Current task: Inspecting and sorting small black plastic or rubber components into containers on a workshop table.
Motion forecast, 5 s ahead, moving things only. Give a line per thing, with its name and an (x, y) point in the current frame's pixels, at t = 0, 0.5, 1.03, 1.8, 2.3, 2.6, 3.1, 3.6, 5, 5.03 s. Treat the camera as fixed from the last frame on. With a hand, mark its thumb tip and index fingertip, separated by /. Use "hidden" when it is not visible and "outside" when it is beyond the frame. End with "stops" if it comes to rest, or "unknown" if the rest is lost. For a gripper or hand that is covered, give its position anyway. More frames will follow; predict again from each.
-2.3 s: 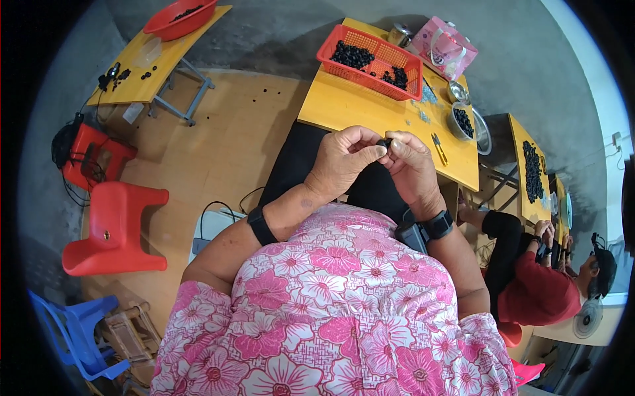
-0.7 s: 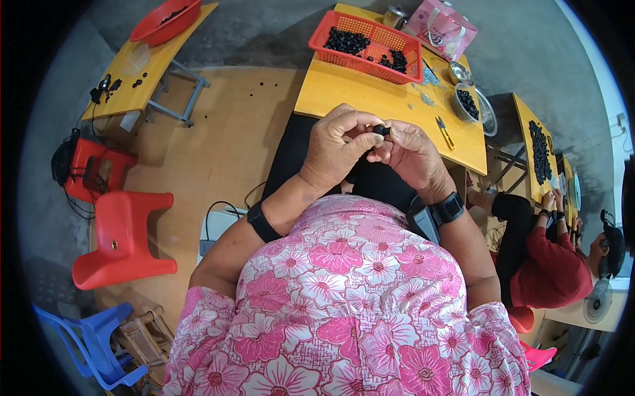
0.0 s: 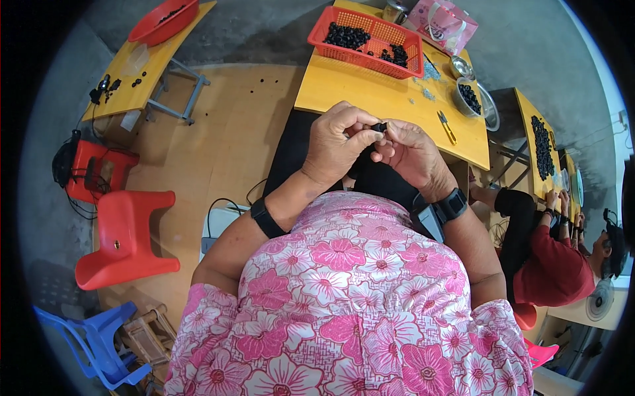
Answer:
black plastic ring cap: hidden hidden hidden hidden hidden hidden hidden (370, 63) (368, 104) (366, 104)
left hand: (373, 135)/(374, 124) (386, 145)/(382, 114) (390, 149)/(383, 116) (394, 150)/(386, 117) (387, 145)/(385, 113) (362, 152)/(371, 132) (366, 121)/(374, 108) (361, 120)/(370, 110) (367, 110)/(367, 101) (366, 110)/(365, 102)
right hand: (394, 124)/(378, 130) (382, 139)/(374, 132) (378, 144)/(376, 132) (379, 146)/(380, 133) (393, 133)/(391, 126) (458, 104)/(459, 105) (449, 84)/(452, 79) (373, 66)/(367, 59) (381, 95)/(375, 92) (382, 94)/(377, 91)

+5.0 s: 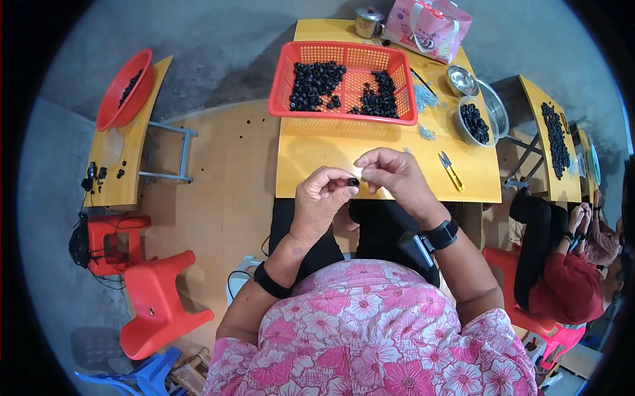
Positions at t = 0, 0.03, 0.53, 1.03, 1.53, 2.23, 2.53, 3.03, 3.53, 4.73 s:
black plastic ring cap: (353, 182) (352, 181) (352, 178) (352, 178) (345, 175) (358, 213) stops
small black plastic insert: hidden hidden hidden hidden (376, 128) (370, 209) (372, 201) hidden hidden hidden
left hand: (354, 190)/(352, 178) (353, 189)/(350, 178) (350, 185)/(349, 176) (351, 186)/(349, 177) (345, 182)/(344, 174) (355, 220)/(357, 209) stops
right hand: (366, 169)/(359, 165) (367, 165)/(361, 162) (361, 106)/(362, 102) (361, 110)/(351, 109) (382, 130)/(373, 123) (377, 210)/(363, 201) (380, 202)/(368, 192) (426, 158)/(423, 159) (432, 150)/(431, 144) (437, 150)/(437, 148)

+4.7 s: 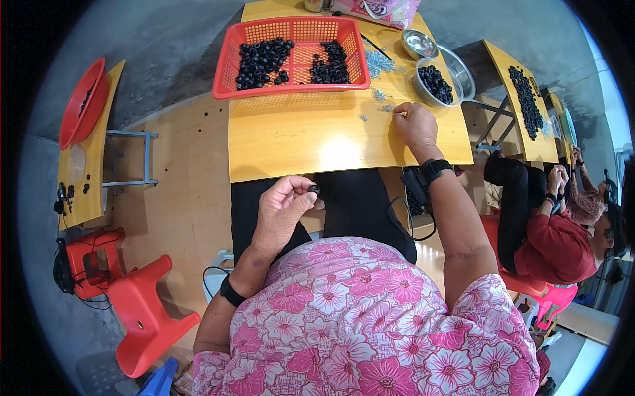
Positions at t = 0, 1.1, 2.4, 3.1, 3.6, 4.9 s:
black plastic ring cap: (314, 190) (312, 189) (325, 179) (319, 187) (313, 189) (313, 189)
small black plastic insert: hidden hidden hidden hidden (356, 167) (334, 175)
tiny metal spring: hidden (392, 112) (356, 139) hidden hidden hidden
left hand: (314, 194)/(314, 187) (312, 193)/(313, 187) (322, 185)/(324, 178) (318, 194)/(319, 186) (313, 196)/(312, 187) (311, 195)/(311, 187)
right hand: (399, 117)/(398, 114) (397, 113)/(399, 114) (369, 139)/(369, 137) (337, 190)/(330, 184) (352, 168)/(342, 159) (342, 173)/(324, 164)

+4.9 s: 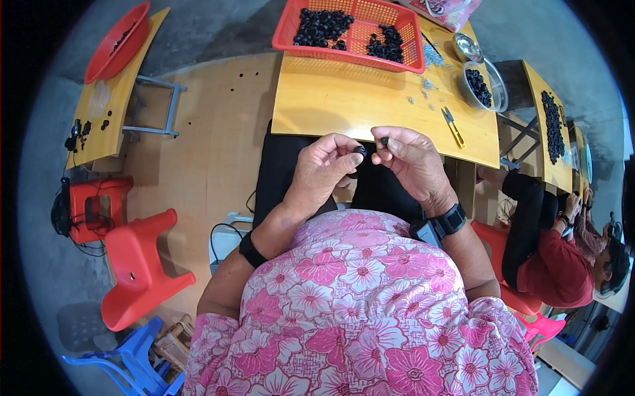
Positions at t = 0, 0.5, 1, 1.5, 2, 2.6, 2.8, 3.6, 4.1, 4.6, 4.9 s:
small black plastic insert: (384, 142) (374, 149) (371, 148) (368, 146) (368, 145) (365, 145) (365, 147) stops
right hand: (392, 141)/(376, 130) (381, 147)/(372, 139) (377, 148)/(368, 140) (376, 146)/(367, 137) (374, 144)/(367, 135) (372, 146)/(364, 139) stops

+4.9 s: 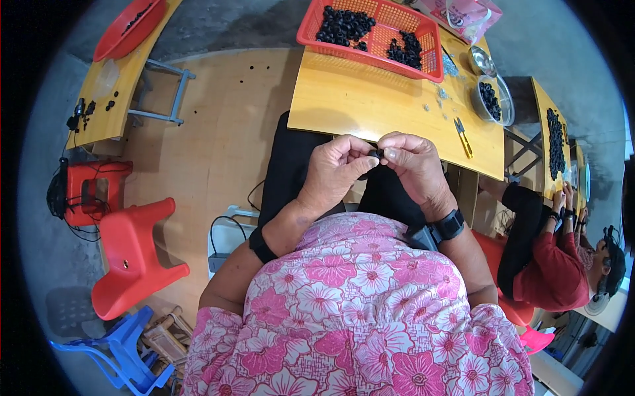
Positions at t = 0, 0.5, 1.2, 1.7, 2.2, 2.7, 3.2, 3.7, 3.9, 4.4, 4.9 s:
left hand: (375, 161)/(371, 155) (372, 160)/(371, 154) (369, 154)/(369, 150) (371, 157)/(370, 147) (370, 159)/(370, 146) (370, 160)/(371, 147) (371, 162)/(371, 151) (370, 159)/(370, 146) stops
right hand: (390, 152)/(383, 143) (388, 151)/(380, 143) (382, 143)/(374, 138) (388, 142)/(375, 137) (389, 148)/(370, 150) (386, 154)/(368, 153) (387, 155)/(368, 155) (387, 141)/(365, 148) (384, 140)/(366, 148) (384, 140)/(372, 140) (381, 141)/(371, 144)

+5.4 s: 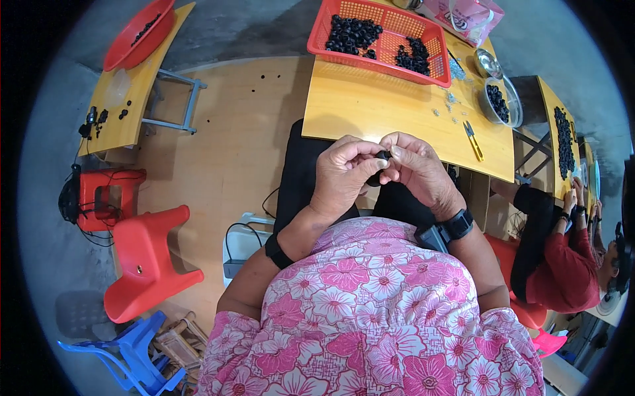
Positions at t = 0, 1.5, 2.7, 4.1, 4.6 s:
left hand: (380, 162)/(381, 151) (384, 159)/(382, 149) (384, 164)/(384, 151) (404, 172)/(396, 136) (384, 164)/(387, 148)
right hand: (394, 145)/(384, 150) (398, 145)/(382, 157) (400, 148)/(384, 164) (396, 166)/(387, 150) (406, 152)/(386, 162)

